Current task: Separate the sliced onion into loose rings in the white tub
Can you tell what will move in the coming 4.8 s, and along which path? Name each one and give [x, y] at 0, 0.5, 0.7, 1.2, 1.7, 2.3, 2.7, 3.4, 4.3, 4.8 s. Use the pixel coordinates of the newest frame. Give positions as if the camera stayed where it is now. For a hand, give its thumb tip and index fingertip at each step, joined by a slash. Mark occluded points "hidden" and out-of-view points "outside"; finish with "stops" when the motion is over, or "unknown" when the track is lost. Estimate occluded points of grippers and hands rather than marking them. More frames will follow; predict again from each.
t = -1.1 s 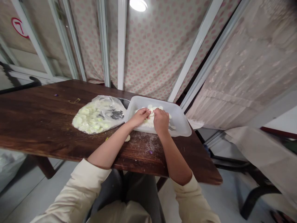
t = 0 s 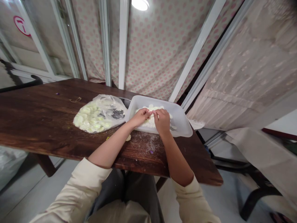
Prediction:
left hand: [153, 112]/[150, 115] [155, 113]/[151, 117] [154, 112]/[150, 116] [153, 113]/[150, 116] [153, 112]/[150, 115] [151, 110]/[148, 114] [155, 113]/[156, 115] [153, 111]/[150, 113] stops
right hand: [154, 112]/[153, 115] [157, 111]/[155, 115] [156, 111]/[156, 115] [158, 110]/[156, 115] [158, 110]/[157, 111] [161, 108]/[162, 115] [155, 110]/[160, 116] [155, 110]/[154, 112] [157, 111]/[158, 115] [157, 110]/[157, 116]

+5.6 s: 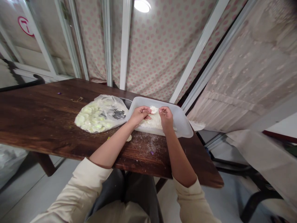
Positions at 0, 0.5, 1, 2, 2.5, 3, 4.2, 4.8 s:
white onion slice: [153, 110] [154, 114] [154, 114] [146, 114] [154, 113] [154, 113] [152, 113] [155, 113]
left hand: [154, 110]/[151, 111] [156, 114]/[153, 114] [157, 117]/[154, 115] [152, 114]/[149, 113] [153, 111]/[151, 115] [155, 113]/[151, 116] stops
right hand: [160, 110]/[159, 111] [155, 112]/[156, 113] [156, 112]/[156, 116] [161, 109]/[160, 115] [157, 111]/[156, 115] [157, 112]/[157, 117] [161, 110]/[160, 111] [157, 111]/[159, 116]

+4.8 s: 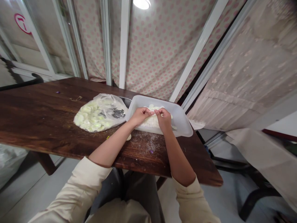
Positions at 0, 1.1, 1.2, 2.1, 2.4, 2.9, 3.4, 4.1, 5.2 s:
pale onion slice: [129, 137] [128, 138] [128, 138] [152, 116] [153, 112] [154, 114] [155, 115] [154, 114] [152, 112]
left hand: [155, 112]/[150, 115] [135, 98]/[143, 101] [136, 97]/[143, 102] [145, 101]/[150, 107] [156, 114]/[153, 118] [156, 119]/[154, 119] [156, 122]/[156, 114] [155, 113]/[152, 116] [154, 110]/[151, 114]
right hand: [157, 110]/[158, 115] [127, 143]/[129, 135] [127, 143]/[129, 136] [152, 114]/[151, 118] [157, 110]/[157, 116] [157, 111]/[158, 117] [157, 110]/[158, 117] [155, 111]/[154, 117] [153, 112]/[153, 116]

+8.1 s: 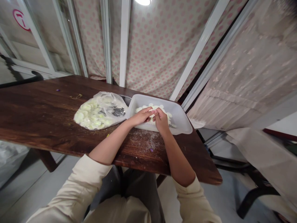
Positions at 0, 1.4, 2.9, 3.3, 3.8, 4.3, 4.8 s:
right hand: [155, 110]/[155, 117] [160, 108]/[159, 113] [157, 110]/[158, 115] [157, 109]/[157, 116] [160, 109]/[160, 106] [155, 111]/[157, 116] [156, 110]/[161, 116]

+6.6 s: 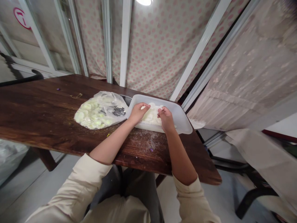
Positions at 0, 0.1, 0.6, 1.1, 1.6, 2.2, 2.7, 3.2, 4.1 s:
pale onion slice: [143, 108] [143, 108] [148, 111] [150, 111] [153, 112] [153, 112] [152, 110] [152, 110] [153, 113]
left hand: [151, 106]/[149, 109] [150, 105]/[148, 108] [147, 106]/[150, 107] [152, 109]/[150, 107] [154, 109]/[151, 108] [155, 111]/[150, 109] [153, 109]/[149, 108] [155, 111]/[151, 109] [154, 113]/[157, 112]
right hand: [158, 109]/[160, 113] [159, 109]/[160, 113] [159, 109]/[159, 112] [152, 112]/[153, 116] [155, 110]/[156, 116] [162, 109]/[160, 114] [152, 112]/[154, 115] [156, 111]/[156, 116] [157, 111]/[157, 117]

